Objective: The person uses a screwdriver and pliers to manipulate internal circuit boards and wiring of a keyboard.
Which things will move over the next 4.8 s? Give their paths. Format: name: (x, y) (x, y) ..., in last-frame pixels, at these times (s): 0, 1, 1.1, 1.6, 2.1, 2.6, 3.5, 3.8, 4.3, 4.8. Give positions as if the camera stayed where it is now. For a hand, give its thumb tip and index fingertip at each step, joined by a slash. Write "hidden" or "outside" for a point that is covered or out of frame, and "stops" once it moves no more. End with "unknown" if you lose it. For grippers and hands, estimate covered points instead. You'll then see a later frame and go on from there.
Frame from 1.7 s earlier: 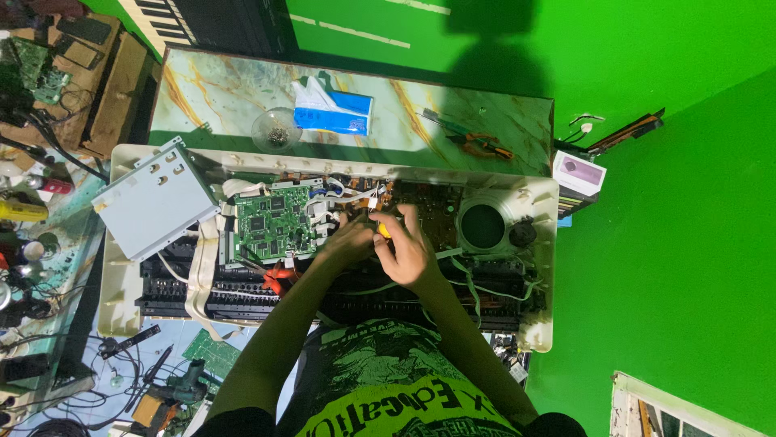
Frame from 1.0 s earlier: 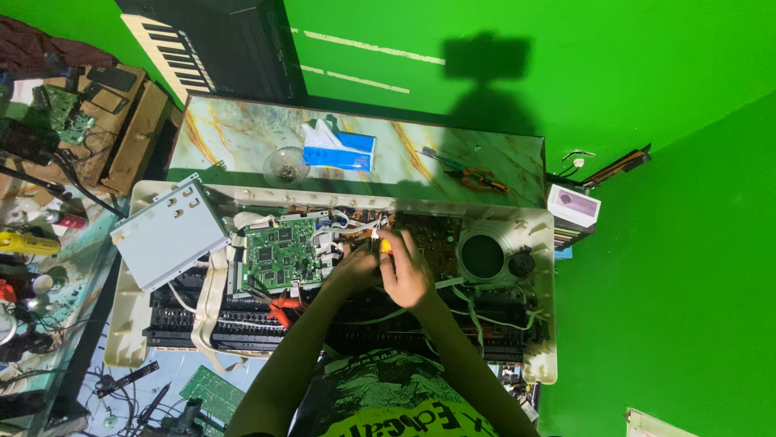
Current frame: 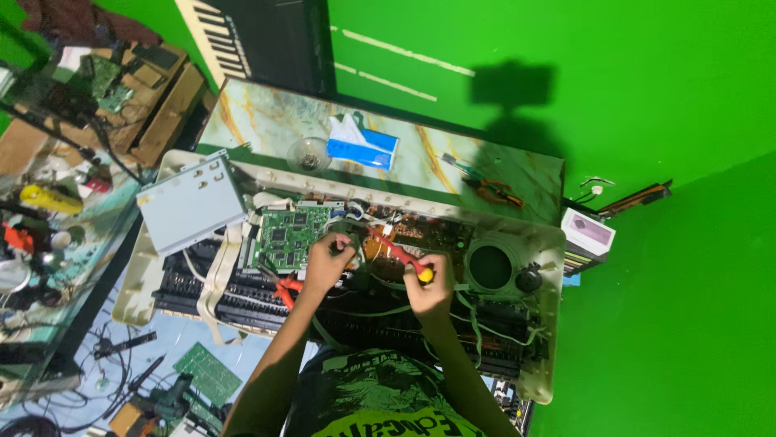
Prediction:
red screwdriver with yellow cap: (404, 256) (339, 228) (339, 228) (339, 228) (339, 228) (339, 228) (376, 274) (368, 273) (369, 255) (350, 254)
small brown and green circuit board: hidden hidden hidden hidden hidden hidden (364, 253) (360, 255) (357, 262) (357, 272)
left hand: (351, 246)/(347, 241) (288, 180)/(286, 173) (282, 161)/(279, 156) (296, 147)/(291, 145) (297, 150)/(295, 146) (350, 257)/(348, 250) (368, 303)/(372, 291) (355, 297)/(360, 281) (334, 273)/(339, 271) (366, 303)/(372, 285)
right hand: (411, 269)/(424, 266) (325, 196)/(326, 187) (318, 178)/(320, 174) (308, 154)/(311, 147) (313, 163)/(316, 155) (367, 254)/(372, 247) (392, 307)/(400, 285) (385, 308)/(390, 289) (397, 301)/(392, 277) (386, 295)/(378, 272)

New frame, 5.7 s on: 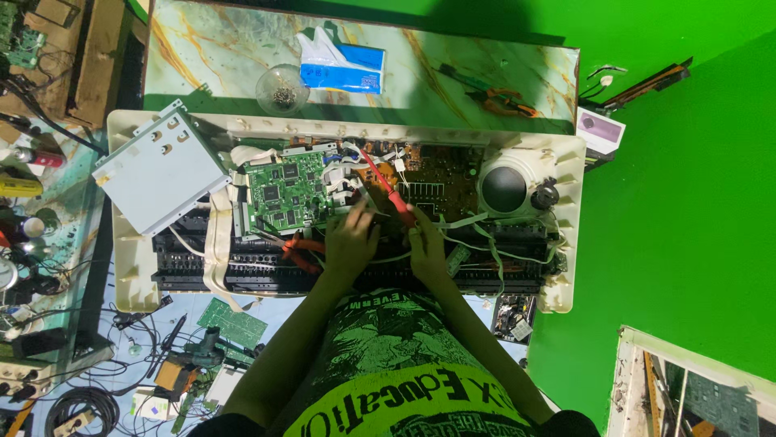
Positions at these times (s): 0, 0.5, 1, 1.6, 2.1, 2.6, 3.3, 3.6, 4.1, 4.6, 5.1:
red screwdriver with yellow cap: (395, 199) (391, 196) (393, 204) (415, 192) (380, 213) (377, 223) (378, 204) (372, 193) (373, 190) (379, 184) (341, 188)
left hand: (378, 227)/(373, 209) (372, 240)/(366, 229) (372, 235)/(369, 224) (376, 227)/(379, 204) (376, 222)/(375, 211) (378, 230)/(386, 213) (384, 201)/(373, 167) (364, 179)/(353, 168) (360, 178)/(342, 165) (356, 183)/(343, 161) (314, 207)/(309, 199)
right hand: (411, 231)/(409, 207) (410, 218)/(405, 204) (407, 229)/(400, 213) (423, 216)/(421, 212) (398, 232)/(392, 219) (400, 241)/(396, 231) (397, 228)/(394, 220) (391, 215)/(390, 210) (384, 208)/(385, 203) (385, 204)/(388, 202) (345, 209)/(355, 203)

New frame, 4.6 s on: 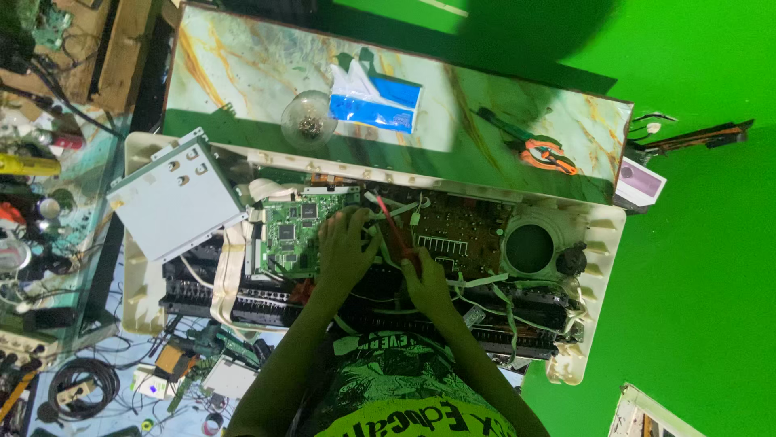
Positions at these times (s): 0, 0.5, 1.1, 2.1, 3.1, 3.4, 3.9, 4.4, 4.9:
red screwdriver with yellow cap: (399, 235) (359, 238) (343, 236) (351, 235) (336, 248) (332, 251) (329, 269) (332, 282) (337, 284)
red-handled long-nose pliers: (303, 291) (303, 291) (303, 291) (303, 291) (303, 291) (308, 290) (317, 294) (323, 300) (332, 309)
left hand: (376, 235)/(364, 212) (329, 258)/(325, 250) (278, 264)/(266, 246) (294, 261)/(281, 251) (299, 269)/(291, 257) (317, 297)/(307, 277) (305, 298)/(308, 280) (318, 317)/(322, 310) (328, 315)/(326, 309)
right hand: (403, 260)/(407, 255) (361, 263)/(372, 256) (345, 263)/(360, 258) (354, 261)/(362, 256) (346, 268)/(355, 257) (341, 272)/(352, 258) (337, 287)/(349, 277) (321, 329)/(331, 293) (331, 333)/(330, 311)

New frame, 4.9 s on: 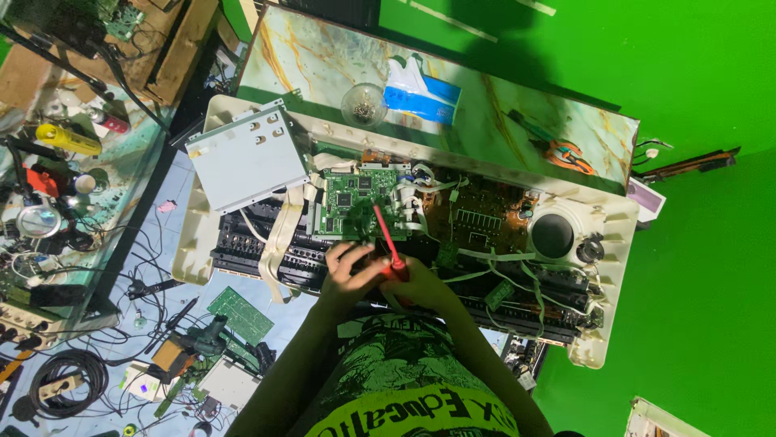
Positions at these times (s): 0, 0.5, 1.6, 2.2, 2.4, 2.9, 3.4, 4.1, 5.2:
red screwdriver with yellow cap: (392, 246) (390, 244) (501, 285) (512, 304) (514, 296) (516, 296) (551, 301) (553, 312) (557, 312)
red-handled long-nose pliers: (387, 267) (384, 264) (535, 312) (549, 329) (548, 324) (551, 323) (588, 329) (596, 341) (601, 340)
small green circuit board with white cable: (498, 294) (498, 294) hidden hidden hidden hidden hidden (534, 307) (550, 322)
left hand: (381, 274)/(384, 264) (378, 270)/(373, 252) (501, 303)/(501, 287) (512, 313)/(510, 303) (523, 312)/(520, 302) (512, 309)/(515, 295) (551, 328)/(556, 314) (552, 321)/(548, 308) (554, 322)/(549, 311)
right hand: (384, 290)/(381, 272) (379, 281)/(384, 257) (503, 320)/(515, 287) (519, 342)/(526, 306) (521, 334)/(528, 298) (521, 332)/(527, 297) (551, 336)/(564, 304) (559, 346)/(568, 313) (562, 346)/(566, 309)

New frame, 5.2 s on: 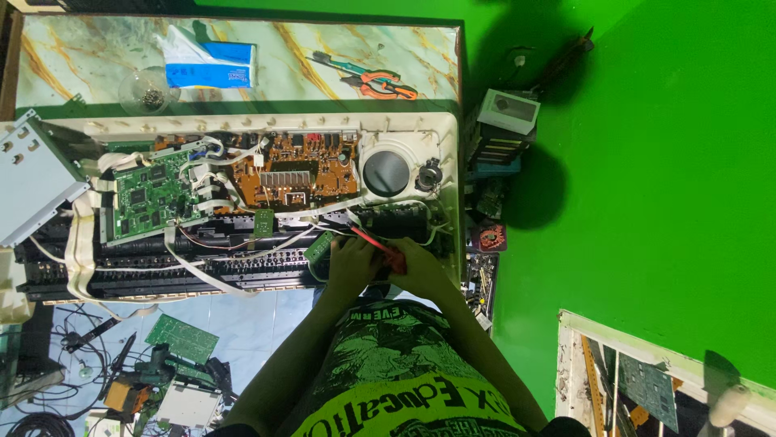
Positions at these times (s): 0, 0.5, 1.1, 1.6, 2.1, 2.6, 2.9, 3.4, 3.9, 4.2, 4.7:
red screwdriver with yellow cap: (380, 246) (377, 247) (378, 245) (382, 241) (395, 234) (420, 224) (424, 221) (399, 212) (393, 208) (399, 206) (401, 211)
red-handled long-nose pliers: (394, 261) (394, 261) (394, 258) (394, 256) (401, 250) (402, 233) (407, 234) (390, 231) (388, 231) (393, 228) (397, 233)
small orange screwdriver: hidden hidden hidden hidden hidden hidden (397, 242) (356, 218) (361, 206) (366, 199) (371, 208)
left hand: (382, 257)/(377, 248) (380, 256)/(377, 249) (385, 258)/(384, 248) (382, 259)/(384, 249) (386, 257)/(386, 247) (388, 243)/(387, 232) (399, 245)/(402, 230) (362, 229)/(361, 218) (357, 221)/(365, 208) (384, 252)/(381, 239) (371, 257)/(371, 249)
right hand: (390, 279)/(390, 241) (394, 275)/(393, 240) (393, 276)/(393, 242) (391, 274)/(395, 241) (395, 264)/(403, 231) (397, 259)/(400, 231) (393, 250)/(398, 224) (383, 251)/(382, 223) (387, 248)/(376, 226) (389, 244)/(391, 230) (391, 251)/(394, 236)

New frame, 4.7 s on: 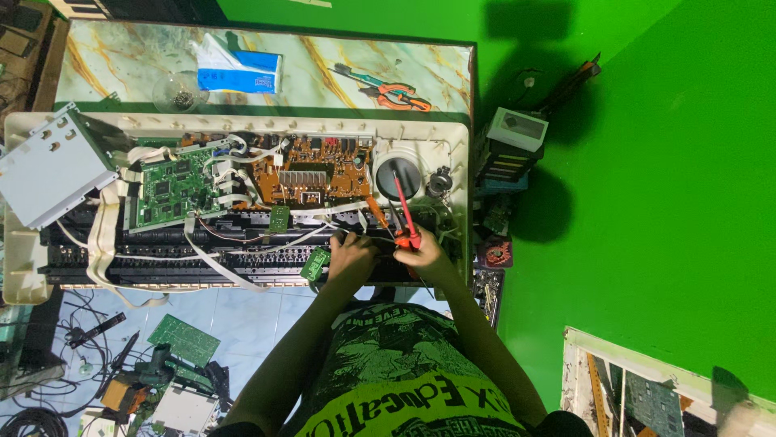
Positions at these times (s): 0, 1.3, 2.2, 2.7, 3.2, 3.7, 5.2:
red screwdriver with yellow cap: (407, 216) (415, 159) (343, 63) (349, 97) (349, 101) (340, 82) (320, 86)
red-handled long-nose pliers: (403, 238) (400, 175) (351, 76) hidden hidden hidden (340, 89)
small orange screwdriver: (378, 212) (386, 131) (331, 65) hidden hidden hidden (332, 90)
left hand: (376, 260)/(376, 253) (384, 185)/(387, 183) (340, 75)/(338, 76) (336, 87)/(336, 67) (329, 102)/(338, 86) (336, 96)/(333, 71) (290, 208)/(279, 186)
right hand: (396, 255)/(400, 241) (386, 187)/(390, 175) (358, 104)/(364, 71) (368, 113)/(359, 96) (361, 103)/(350, 92) (346, 100)/(343, 70) (308, 209)/(299, 178)

